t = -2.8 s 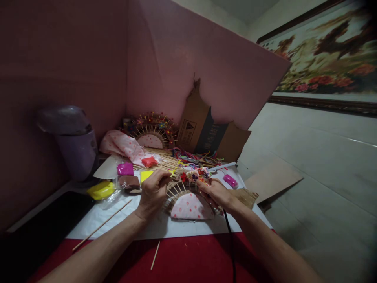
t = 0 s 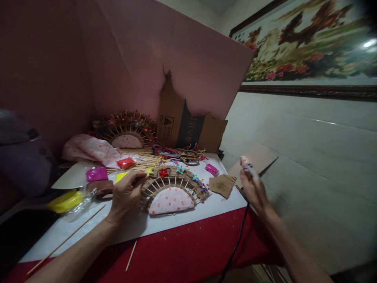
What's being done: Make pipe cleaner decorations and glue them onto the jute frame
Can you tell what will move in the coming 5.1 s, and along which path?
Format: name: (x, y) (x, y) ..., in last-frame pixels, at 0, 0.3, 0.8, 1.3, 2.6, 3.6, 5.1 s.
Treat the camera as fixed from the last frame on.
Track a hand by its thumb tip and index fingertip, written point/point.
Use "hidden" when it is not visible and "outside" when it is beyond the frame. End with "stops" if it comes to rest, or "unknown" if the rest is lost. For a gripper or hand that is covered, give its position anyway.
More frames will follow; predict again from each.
floral-patterned hot glue gun: (248, 168) (228, 190) (230, 195) stops
small yellow star decoration: (149, 171) (150, 170) (154, 169) (157, 167) hidden hidden (150, 171)
left hand: (146, 178)/(148, 177) (148, 179)/(148, 176) (155, 171)/(157, 171) (165, 167)/(165, 170) (157, 169)/(167, 169) (158, 172)/(167, 168) (173, 165)/(174, 168)
right hand: (242, 171)/(243, 172) (234, 197)/(232, 189) (156, 217)/(161, 213) (116, 267)/(132, 259) (118, 265)/(132, 257) (116, 268)/(133, 257) (119, 263)/(133, 253)

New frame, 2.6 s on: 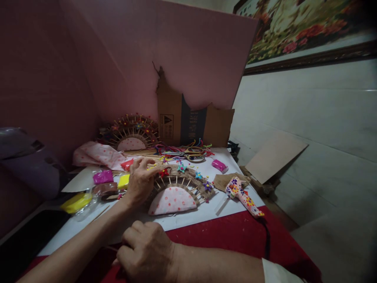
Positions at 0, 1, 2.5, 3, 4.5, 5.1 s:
left hand: (154, 169)/(165, 168) (154, 172)/(164, 167) (172, 164)/(173, 167) (183, 174)/(183, 173) unknown
right hand: (114, 265)/(128, 257) (110, 268)/(129, 257) (112, 264)/(128, 254) (117, 261)/(128, 254) outside unknown

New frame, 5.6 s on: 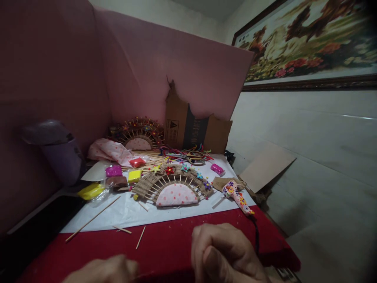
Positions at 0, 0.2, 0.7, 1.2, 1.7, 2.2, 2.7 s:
right hand: (206, 256)/outside (183, 219)/(178, 218) (175, 178)/(179, 180) (179, 167)/(179, 169) (176, 169)/(177, 170) (181, 171)/(181, 174) (177, 173)/(176, 176)

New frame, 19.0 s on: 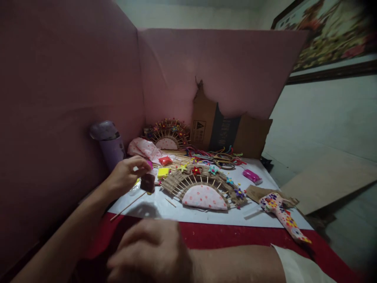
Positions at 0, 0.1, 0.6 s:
brown clay packet: (147, 182) (148, 181) (175, 188)
left hand: (151, 168)/(149, 169) (161, 175)/(160, 177) (176, 180)/(181, 175)
right hand: (112, 280)/(107, 275) (150, 203)/(140, 197) (182, 178)/(182, 186)

